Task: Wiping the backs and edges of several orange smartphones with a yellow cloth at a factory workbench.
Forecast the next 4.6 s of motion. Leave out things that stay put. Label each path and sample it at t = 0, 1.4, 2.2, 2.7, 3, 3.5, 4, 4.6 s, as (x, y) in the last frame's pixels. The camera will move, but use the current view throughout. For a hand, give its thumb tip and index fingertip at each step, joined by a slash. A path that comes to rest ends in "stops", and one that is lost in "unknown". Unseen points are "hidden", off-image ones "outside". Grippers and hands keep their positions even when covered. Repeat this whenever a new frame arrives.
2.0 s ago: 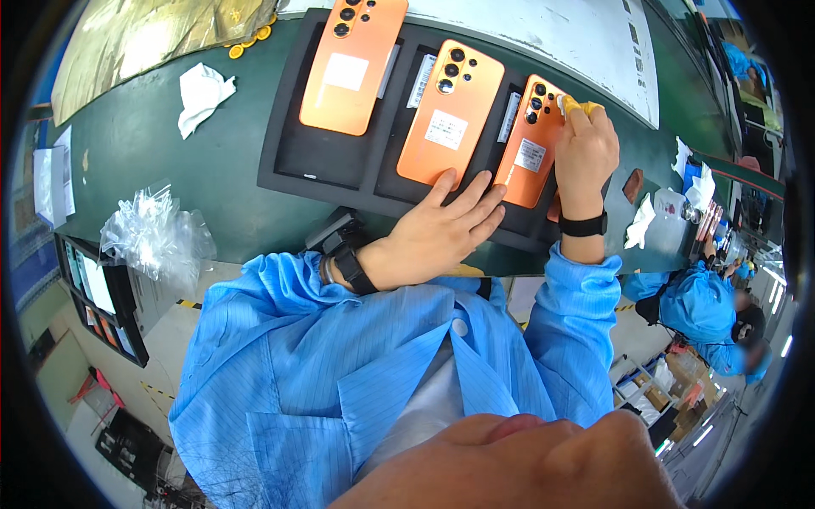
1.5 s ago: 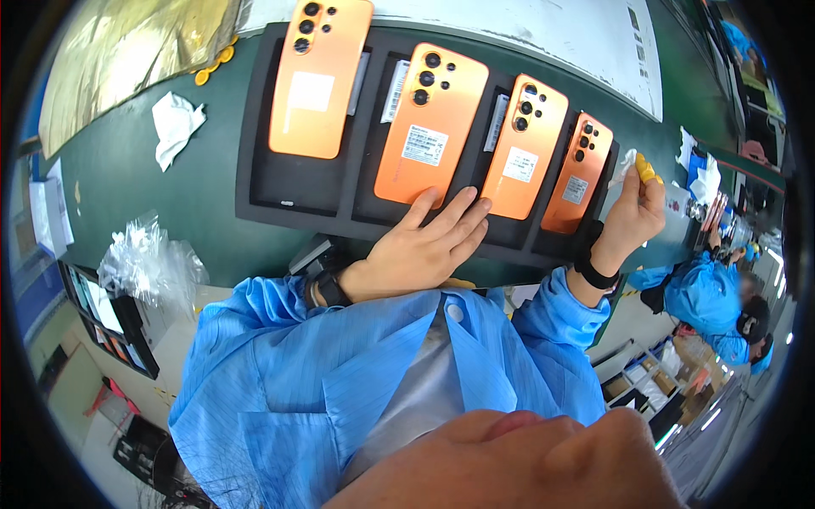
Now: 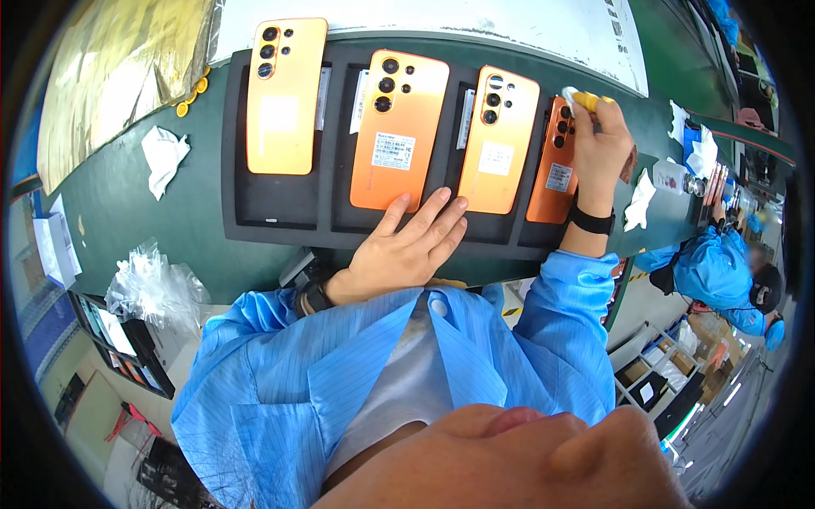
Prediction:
small crumpled white wipe: (569, 95) (317, 87) (254, 54) (302, 113) (637, 177) (608, 238) stops
left hand: (440, 247)/(455, 221) (419, 223)/(402, 174) (402, 216)/(374, 171) (392, 214)/(369, 171) (372, 202)/(354, 164) (356, 186)/(344, 158) (346, 179)/(335, 154) (375, 195)/(377, 171)
right hand: (581, 105)/(587, 98) (346, 82)/(343, 75) (277, 36)/(274, 37) (333, 107)/(325, 99) (634, 178)/(643, 173) (639, 221)/(645, 219) (647, 175)/(654, 178) (651, 192)/(651, 184)

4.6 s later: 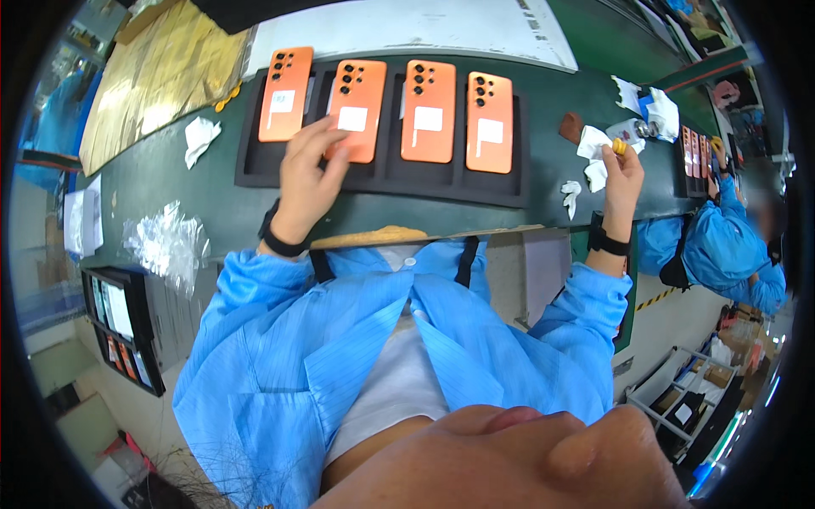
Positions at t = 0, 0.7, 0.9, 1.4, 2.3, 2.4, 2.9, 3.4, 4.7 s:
folded white wipe: (596, 173) (456, 177) (462, 189) (448, 175) (653, 135) (651, 136) (650, 137) (648, 137) (488, 102)
left hand: (344, 150)/(345, 132) (446, 179)/(448, 172) (457, 192)/(457, 181) (444, 180)/(449, 163) (456, 222)/(477, 196) stops
right hand: (603, 147)/(604, 143) (472, 179)/(454, 168) (465, 192)/(462, 177) (451, 193)/(461, 188) (654, 138)/(662, 139) (651, 136)/(659, 137) (652, 138)/(658, 139) (652, 135)/(659, 138) (496, 109)/(502, 109)

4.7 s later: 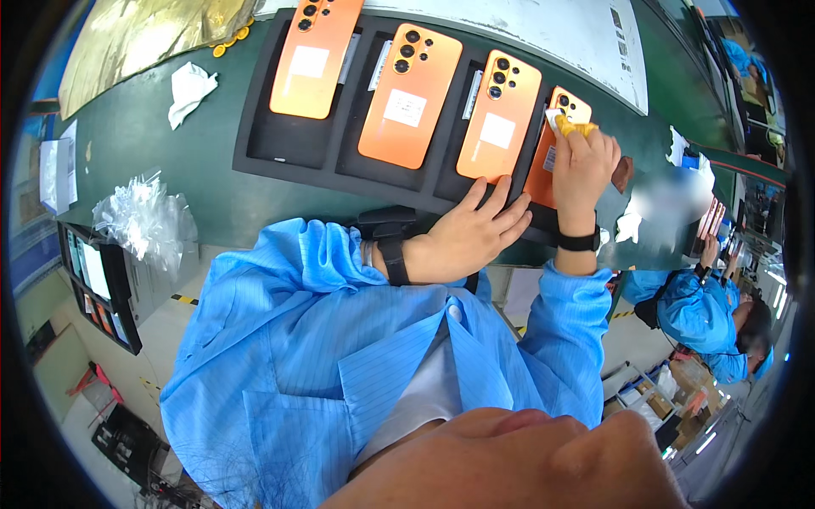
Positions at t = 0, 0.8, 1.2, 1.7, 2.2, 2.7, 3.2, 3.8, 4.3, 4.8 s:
folded white wipe: (554, 120) (559, 131) (563, 138) (564, 121) (593, 94) (539, 93) (507, 55) (505, 82) (529, 83) (531, 71)
right hand: (560, 131)/(566, 133) (559, 146)/(562, 149) (560, 148)/(564, 150) (565, 128)/(573, 143) (596, 102)/(602, 107) (542, 110)/(549, 117) (515, 67)/(520, 70) (505, 98)/(516, 108) (526, 91)/(535, 96) (528, 77)/(538, 81)

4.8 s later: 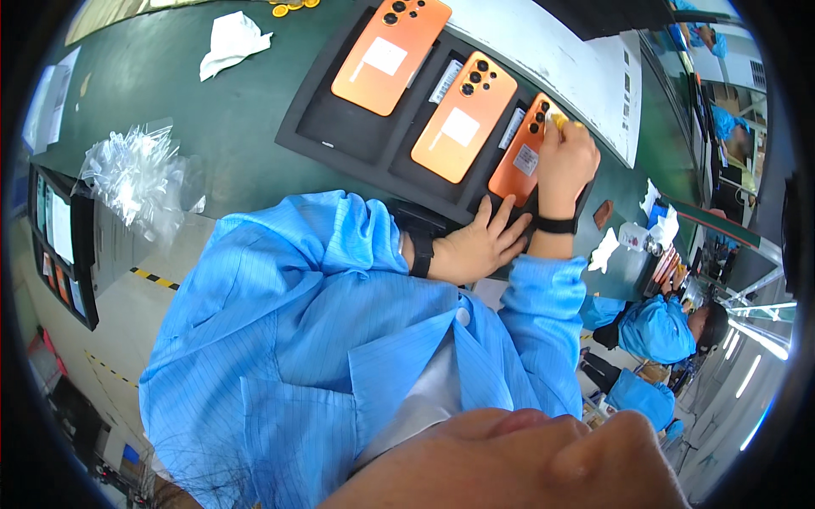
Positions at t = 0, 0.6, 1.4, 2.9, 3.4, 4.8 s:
folded white wipe: (554, 117) (525, 95) (472, 65) (497, 78) (493, 87) (391, 28)
left hand: (496, 261)/(524, 238) (484, 242)/(513, 212) (465, 228)/(478, 203) (466, 230)/(479, 203) (465, 227)/(481, 201) (450, 167)/(460, 128)
right hand: (551, 122)/(557, 127) (530, 107)/(533, 105) (486, 76)/(493, 79) (495, 89)/(504, 95) (497, 90)/(507, 103) (412, 34)/(416, 31)

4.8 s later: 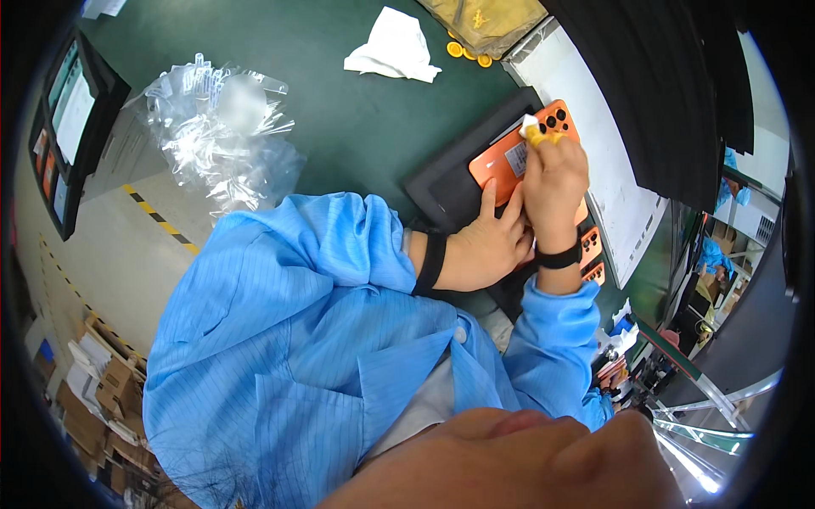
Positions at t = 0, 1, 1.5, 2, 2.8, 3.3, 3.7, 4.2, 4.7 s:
folded white wipe: (528, 125) (562, 125) (582, 191) (573, 362) (558, 343) stops
left hand: (510, 254)/(529, 226) (509, 252)/(528, 222) (503, 251)/(525, 224) (485, 243)/(519, 216) (483, 250)/(518, 223) (480, 267)/(512, 237) (486, 264)/(509, 240) (484, 268)/(509, 242) (468, 273)/(504, 240)
right hand: (538, 136)/(541, 135) (563, 135)/(566, 136) (586, 200)/(590, 192) (578, 363)/(578, 361) (530, 317)/(535, 311) (532, 320)/(531, 315) (531, 324)/(530, 320) (532, 325)/(529, 321) (531, 323)/(532, 315)

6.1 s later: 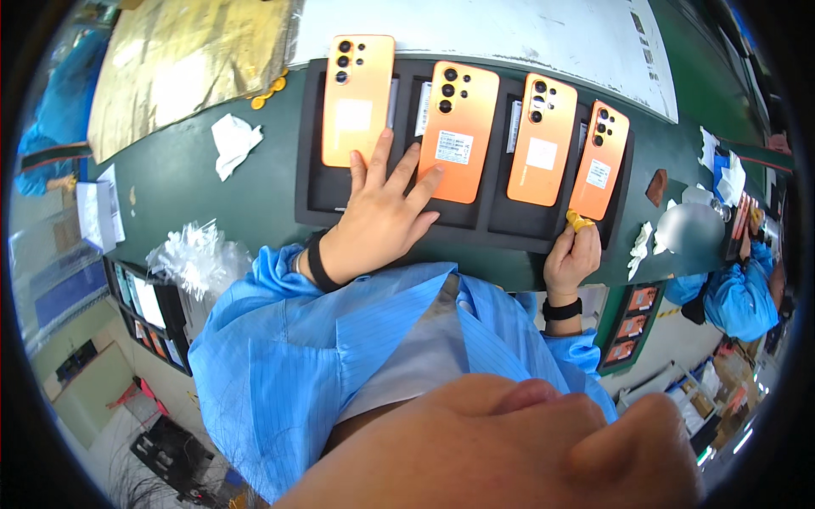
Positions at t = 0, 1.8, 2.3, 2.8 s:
left hand: (425, 218)/(440, 170) (436, 180)/(442, 151) (419, 187)/(425, 159) (425, 186)/(431, 161)

